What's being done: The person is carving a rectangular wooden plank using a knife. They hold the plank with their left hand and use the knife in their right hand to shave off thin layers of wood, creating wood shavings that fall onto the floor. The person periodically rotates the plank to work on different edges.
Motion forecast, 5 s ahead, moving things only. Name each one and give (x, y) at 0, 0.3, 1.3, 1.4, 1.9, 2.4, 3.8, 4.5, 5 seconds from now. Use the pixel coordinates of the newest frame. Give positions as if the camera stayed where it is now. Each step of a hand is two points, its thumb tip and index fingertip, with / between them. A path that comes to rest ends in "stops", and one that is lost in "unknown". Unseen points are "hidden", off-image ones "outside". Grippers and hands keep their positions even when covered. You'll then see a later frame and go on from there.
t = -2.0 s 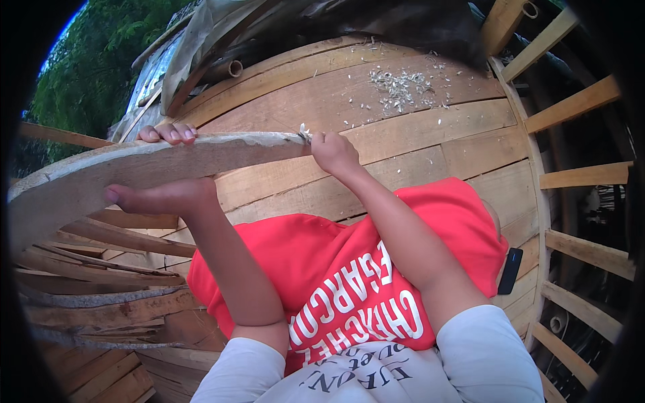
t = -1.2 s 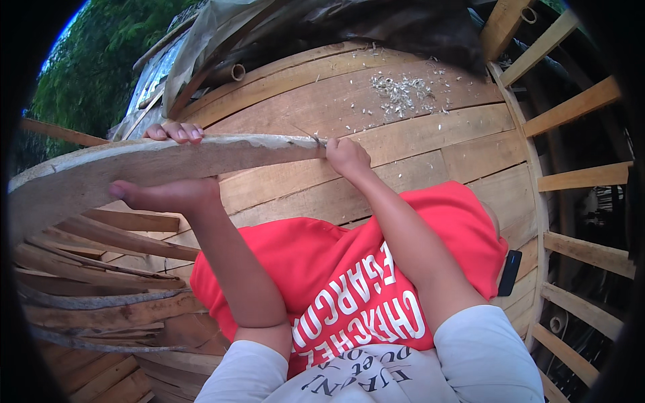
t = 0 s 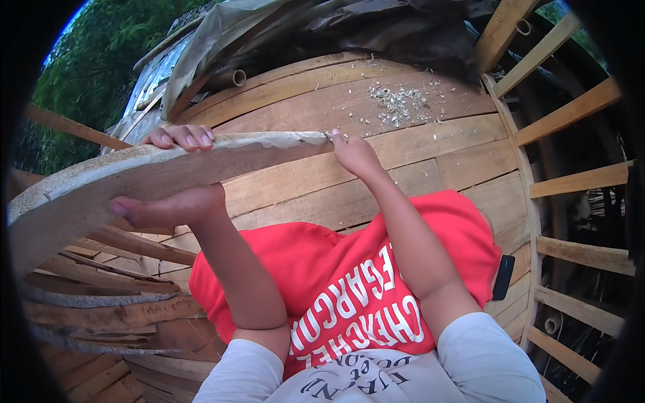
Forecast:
long pale wooden plank: (192, 165) (204, 154) (211, 137) (213, 134) (222, 109) (260, 85) (228, 99) (231, 101) (218, 113)
thin-bladed knife: (331, 138) (322, 151) (315, 146) (316, 147) (328, 150) (340, 149) (299, 132) (300, 131) (279, 128)
left hand: (110, 219)/(167, 146) (129, 182)/(195, 125) (142, 156)/(202, 109) (140, 145)/(205, 100) (143, 110)/(212, 83) (188, 74)/(255, 62) (150, 81)/(209, 71) (157, 93)/(215, 78) (145, 108)/(200, 88)
right hand: (337, 137)/(344, 149) (323, 152)/(324, 167) (321, 147)/(325, 160) (322, 149)/(325, 161) (335, 153)/(335, 162) (341, 153)/(340, 161) (306, 138)/(303, 154) (312, 137)/(308, 152) (298, 135)/(297, 149)

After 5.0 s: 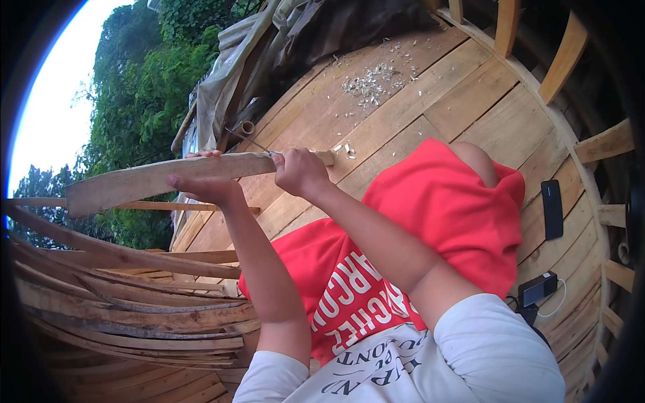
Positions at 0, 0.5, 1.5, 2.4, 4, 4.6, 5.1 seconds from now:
long pale wooden plank: (206, 167) (205, 166) (206, 157) (206, 159) (203, 172) (204, 172) (205, 187)
thin-bladed knife: (270, 153) (272, 149) (292, 151) (297, 150) (282, 155) (298, 156) (275, 153)
left hand: (164, 182)/(193, 158) (164, 181)/(195, 157) (162, 171)/(194, 149) (162, 172)/(194, 149) (166, 182)/(194, 159) (166, 185)/(197, 160) (169, 206)/(198, 176)
right hand: (284, 153)/(294, 162) (281, 153)/(291, 159) (298, 158)/(308, 162) (308, 143)/(316, 155) (293, 144)/(300, 158) (309, 147)/(316, 158) (289, 143)/(300, 155)

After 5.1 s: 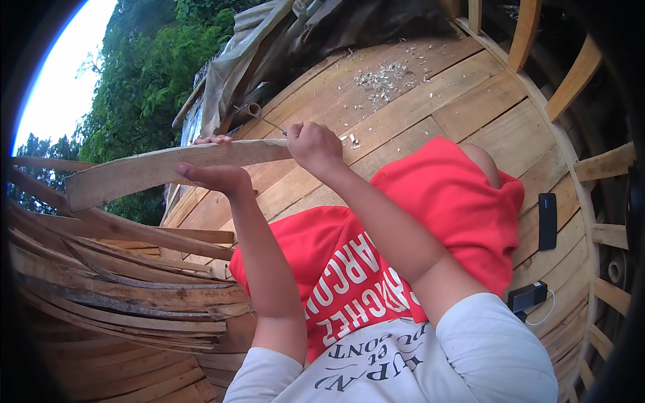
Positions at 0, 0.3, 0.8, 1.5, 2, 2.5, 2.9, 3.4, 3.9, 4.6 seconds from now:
long pale wooden plank: (212, 155) (213, 149) (223, 120) (211, 131) (215, 128) (210, 143) (211, 141) (214, 134) (223, 132) (224, 122)
thin-bladed knife: (284, 132) (294, 120) (302, 108) (301, 120) (303, 133) (307, 135) (289, 106) (289, 111) (330, 120) (315, 128)
left hand: (172, 170)/(205, 143) (174, 159)/(206, 134) (191, 126)/(221, 106) (178, 138)/(208, 120) (186, 136)/(215, 117) (175, 150)/(206, 130) (177, 152)/(210, 128) (180, 140)/(211, 122) (184, 141)/(220, 118) (191, 128)/(226, 108)
right hand: (300, 124)/(308, 138) (307, 113)/(311, 131) (315, 104)/(318, 122) (311, 114)/(318, 130) (311, 120)/(319, 135) (319, 128)/(328, 139) (305, 104)/(308, 122) (303, 105)/(307, 122) (340, 116)/(343, 128) (323, 121)/(327, 135)

